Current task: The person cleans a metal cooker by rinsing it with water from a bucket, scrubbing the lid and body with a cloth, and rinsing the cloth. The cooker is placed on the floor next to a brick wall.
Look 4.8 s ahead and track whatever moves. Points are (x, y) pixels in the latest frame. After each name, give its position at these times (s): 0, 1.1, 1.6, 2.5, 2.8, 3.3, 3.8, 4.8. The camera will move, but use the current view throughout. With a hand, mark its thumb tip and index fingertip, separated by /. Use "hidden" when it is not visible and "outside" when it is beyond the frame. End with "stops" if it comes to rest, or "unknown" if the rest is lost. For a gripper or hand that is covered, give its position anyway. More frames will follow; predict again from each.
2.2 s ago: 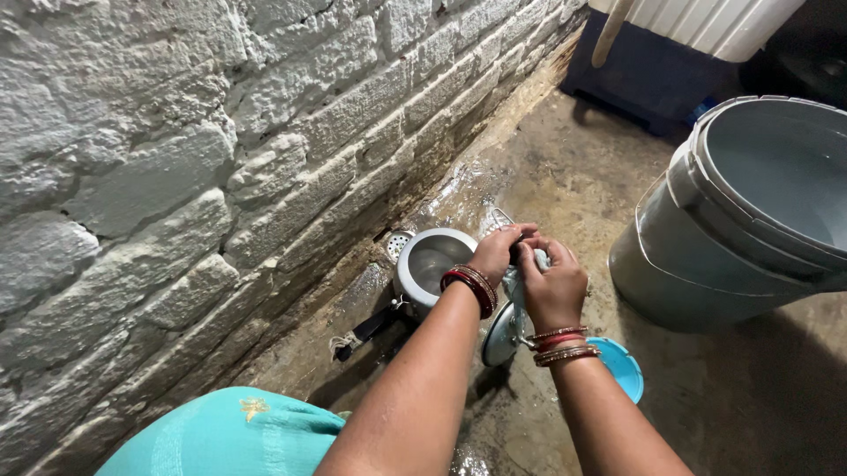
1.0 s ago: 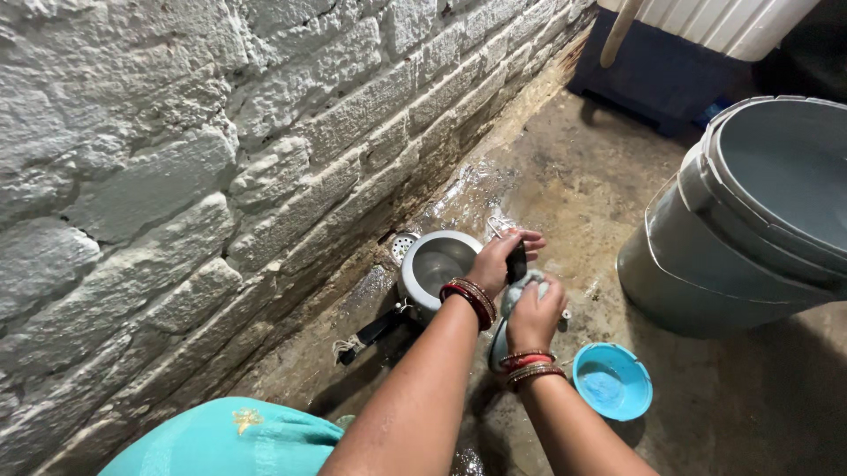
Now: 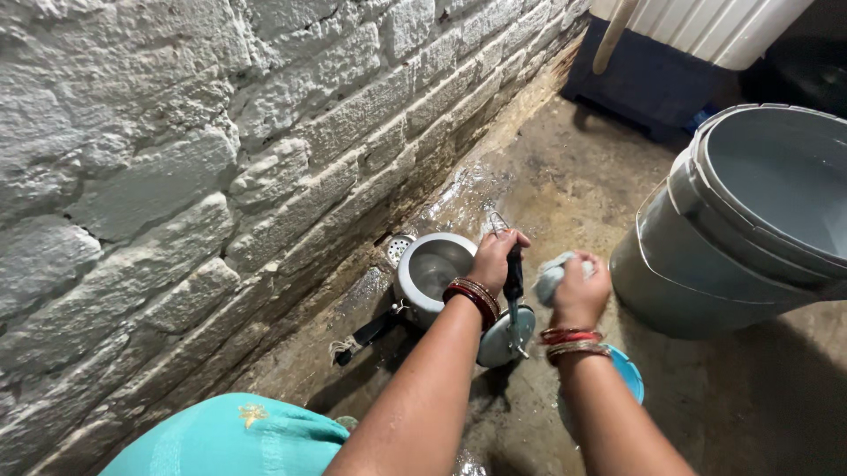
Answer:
metal pressure cooker lid with black handle: (510, 329) (515, 327) (515, 318) (508, 317) (504, 323) (507, 322) (509, 323) (513, 309)
pale blue-green scrubbing cloth: (559, 275) (519, 264) (545, 263) (557, 268) (523, 257) (521, 268) (527, 277) hidden
left hand: (512, 231)/(525, 244) (547, 257)/(504, 237) (513, 255)/(518, 238) (514, 235)/(523, 242) (511, 237)/(527, 232) (516, 237)/(525, 231) (519, 222)/(515, 235) (537, 232)/(492, 225)
right hand: (573, 258)/(577, 254) (526, 250)/(520, 248) (546, 233)/(545, 230) (572, 238)/(558, 238) (527, 259)/(532, 243) (518, 269)/(521, 254) (515, 275)/(516, 262) (510, 286)/(519, 274)

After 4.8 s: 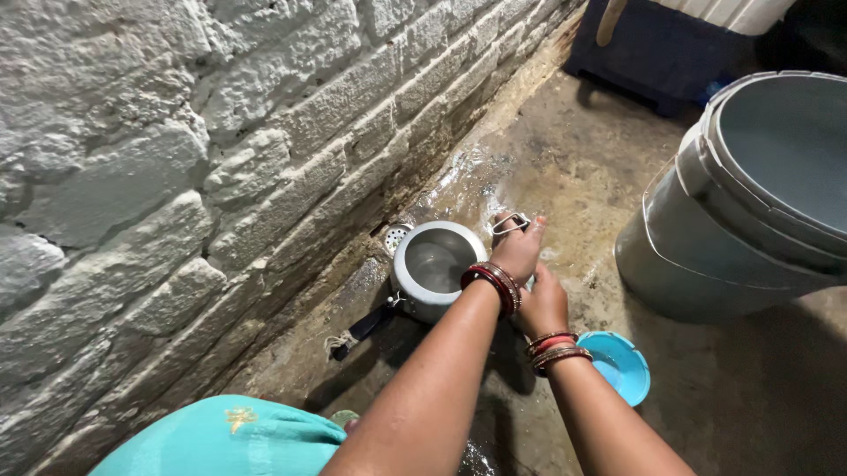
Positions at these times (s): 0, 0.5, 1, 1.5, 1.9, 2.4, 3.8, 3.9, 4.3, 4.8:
metal pressure cooker lid with black handle: (516, 301) (526, 310) (526, 311) (520, 312) (511, 304) (515, 310) (516, 312) (522, 317) (531, 302) (533, 287)
pale blue-green scrubbing cloth: hidden hidden (538, 282) (540, 282) (530, 251) (524, 259) (548, 247) (557, 245) (550, 243) (551, 223)
left hand: (541, 219)/(494, 212) (548, 221)/(522, 217) (544, 219)/(508, 209) (529, 210)/(528, 234) (513, 218)/(515, 218) (512, 221)/(516, 212) (536, 216)/(539, 215) (543, 214)/(544, 210) (542, 197)/(526, 211) (543, 195)/(524, 197)
right hand: (512, 278)/(523, 264) (520, 287)/(529, 274) (517, 284)/(532, 260) (543, 276)/(549, 269) (522, 254)/(531, 248) (513, 253)/(514, 247) (542, 237)/(539, 236) (543, 235)/(543, 233) (532, 241)/(546, 233) (539, 239)/(550, 213)

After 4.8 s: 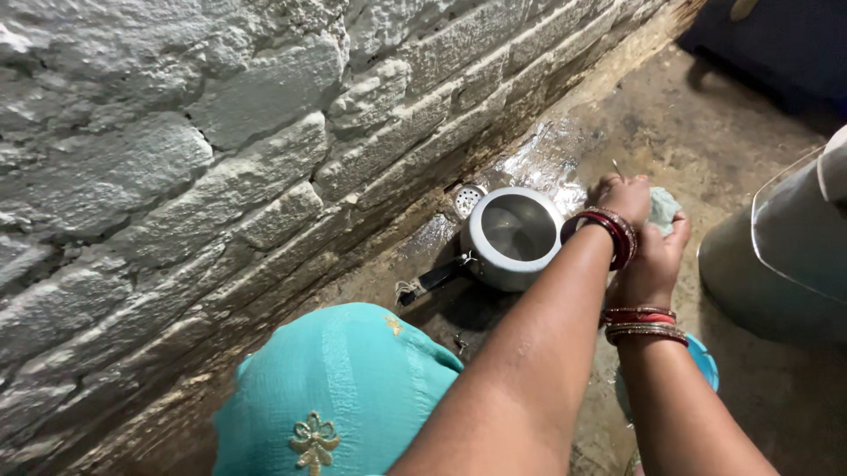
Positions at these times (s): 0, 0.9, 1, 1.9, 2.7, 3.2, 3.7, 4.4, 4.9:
metal pressure cooker lid with black handle: (610, 275) (603, 293) (605, 291) (591, 287) (598, 293) (616, 304) (627, 307) (622, 303) (622, 297)
pale blue-green scrubbing cloth: (660, 210) (621, 275) (620, 276) (608, 287) (642, 302) (647, 277) (666, 296) (652, 297) (661, 304)
left hand: (646, 181)/(619, 180) (679, 208)/(633, 197) (679, 198)/(631, 195) (627, 257)/(613, 243) (606, 218)/(587, 238) (629, 217)/(609, 244) (665, 227)/(630, 251) (655, 234)/(622, 226) (655, 232)/(615, 222)
right hand: (643, 225)/(659, 200) (602, 270)/(615, 252) (607, 264)/(621, 250) (609, 279)/(605, 266) (642, 294)/(645, 278) (639, 287)/(648, 276) (659, 291)/(674, 275) (664, 288)/(661, 268) (671, 284)/(667, 270)

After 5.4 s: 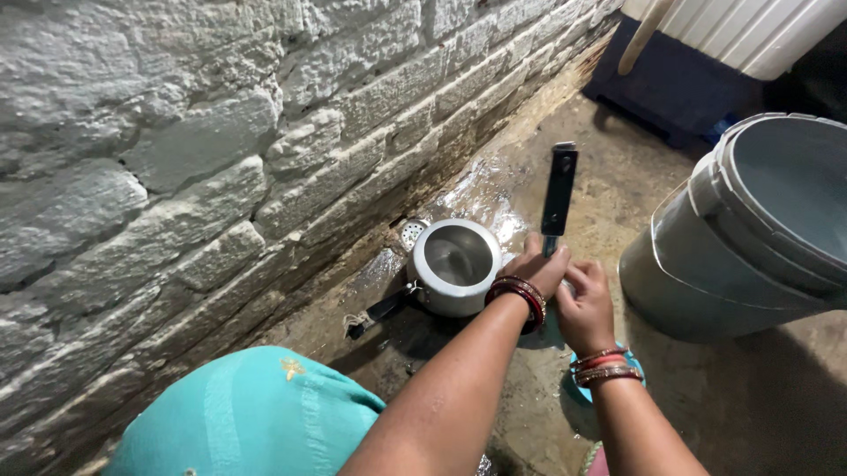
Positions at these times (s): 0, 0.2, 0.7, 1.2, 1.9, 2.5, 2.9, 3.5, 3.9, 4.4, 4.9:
metal pressure cooker lid with black handle: (545, 312) (549, 304) (549, 297) (559, 284) (562, 294) (565, 297) (546, 298) (537, 299) (542, 295) (536, 296) (533, 295)
pale blue-green scrubbing cloth: (566, 291) (573, 295) (574, 292) (594, 292) (567, 267) (548, 277) (556, 285) (542, 278) (562, 286) (546, 281) (538, 280)
left hand: (566, 247)/(534, 236) (563, 242)/(534, 237) (555, 237)/(528, 233) (543, 230)/(527, 234) (562, 284)/(598, 290) (564, 301)/(551, 271) (545, 303)/(542, 289) (540, 299)/(539, 287) (532, 298)/(540, 286) (533, 296)/(542, 275) (531, 292)/(536, 273)
right hand: (565, 285)/(561, 272) (583, 277)/(577, 267) (585, 271)/(577, 262) (616, 272)/(606, 260) (556, 261)/(559, 252) (537, 280)/(539, 274) (551, 269)/(550, 265) (539, 282)/(547, 265) (563, 267)/(563, 259) (556, 269)/(556, 266) (551, 269)/(550, 265)

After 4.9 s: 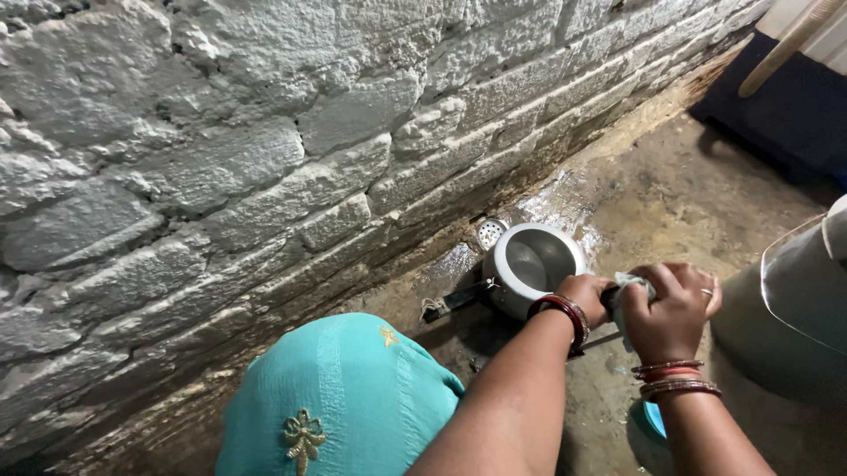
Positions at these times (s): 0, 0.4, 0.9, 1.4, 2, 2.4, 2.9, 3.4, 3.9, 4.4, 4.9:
metal pressure cooker lid with black handle: (613, 312) (636, 292) (648, 292) (635, 289) (637, 287) (631, 295) (617, 293) (623, 295) stops
pale blue-green scrubbing cloth: (629, 296) (652, 299) (663, 293) (639, 299) (636, 300) (702, 298) (651, 267) (668, 276) (700, 260) (651, 279) (708, 278)
left hand: (611, 308)/(619, 290) (631, 298)/(630, 281) (634, 300)/(636, 273) (620, 288)/(623, 270) (631, 298)/(628, 283) (617, 297)/(618, 289) (616, 300)/(617, 294) (614, 305)/(625, 292) (614, 299)/(622, 284) (618, 302)/(625, 289) (622, 309)/(631, 291)
right hand: (646, 288)/(644, 283) (687, 269)/(675, 267) (688, 269)/(668, 263) (672, 268)/(660, 271) (672, 272)/(658, 271) (728, 277)/(728, 270) (655, 266)/(670, 255) (692, 262)/(688, 251) (749, 259)/(721, 241) (664, 251)/(656, 248) (750, 260)/(734, 251)

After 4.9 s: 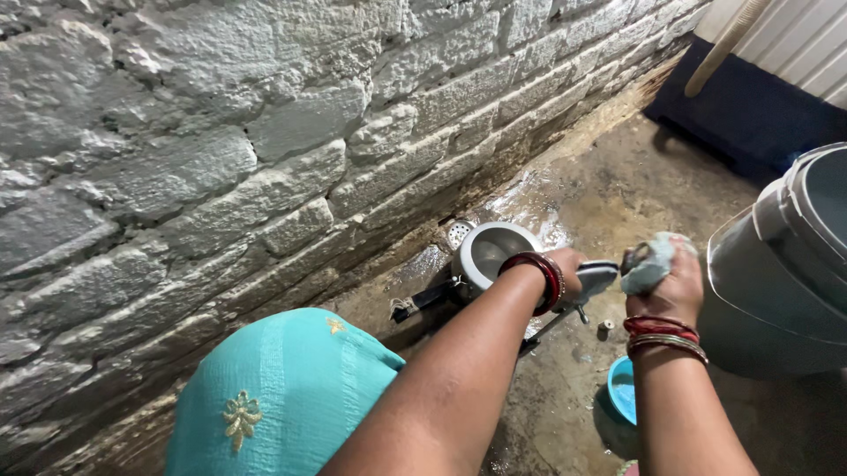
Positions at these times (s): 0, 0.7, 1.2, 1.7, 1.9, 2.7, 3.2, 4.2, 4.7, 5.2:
metal pressure cooker lid with black handle: (582, 284) (567, 282) (561, 274) (569, 278) (570, 277) (567, 277) (575, 276) (574, 289) stops
pale blue-green scrubbing cloth: (650, 263) (588, 254) (582, 253) (584, 285) (584, 288) (581, 283) (589, 284) (607, 257) (665, 252) (608, 260)
left hand: (578, 297)/(586, 281) (572, 284)/(575, 277) (572, 279)/(575, 267) (571, 282)/(586, 258) (575, 281)/(590, 263) (576, 283)/(580, 266) (570, 281)/(579, 267) (569, 289)/(575, 283) (567, 296)/(578, 287) (576, 295)/(580, 292)
right hand: (684, 244)/(671, 237) (581, 258)/(595, 244) (581, 269)/(599, 246) (590, 283)/(598, 286) (596, 282)/(603, 283) (574, 290)/(594, 281) (588, 286)/(605, 281) (608, 250)/(609, 239) (691, 239)/(684, 231) (611, 262)/(620, 238)

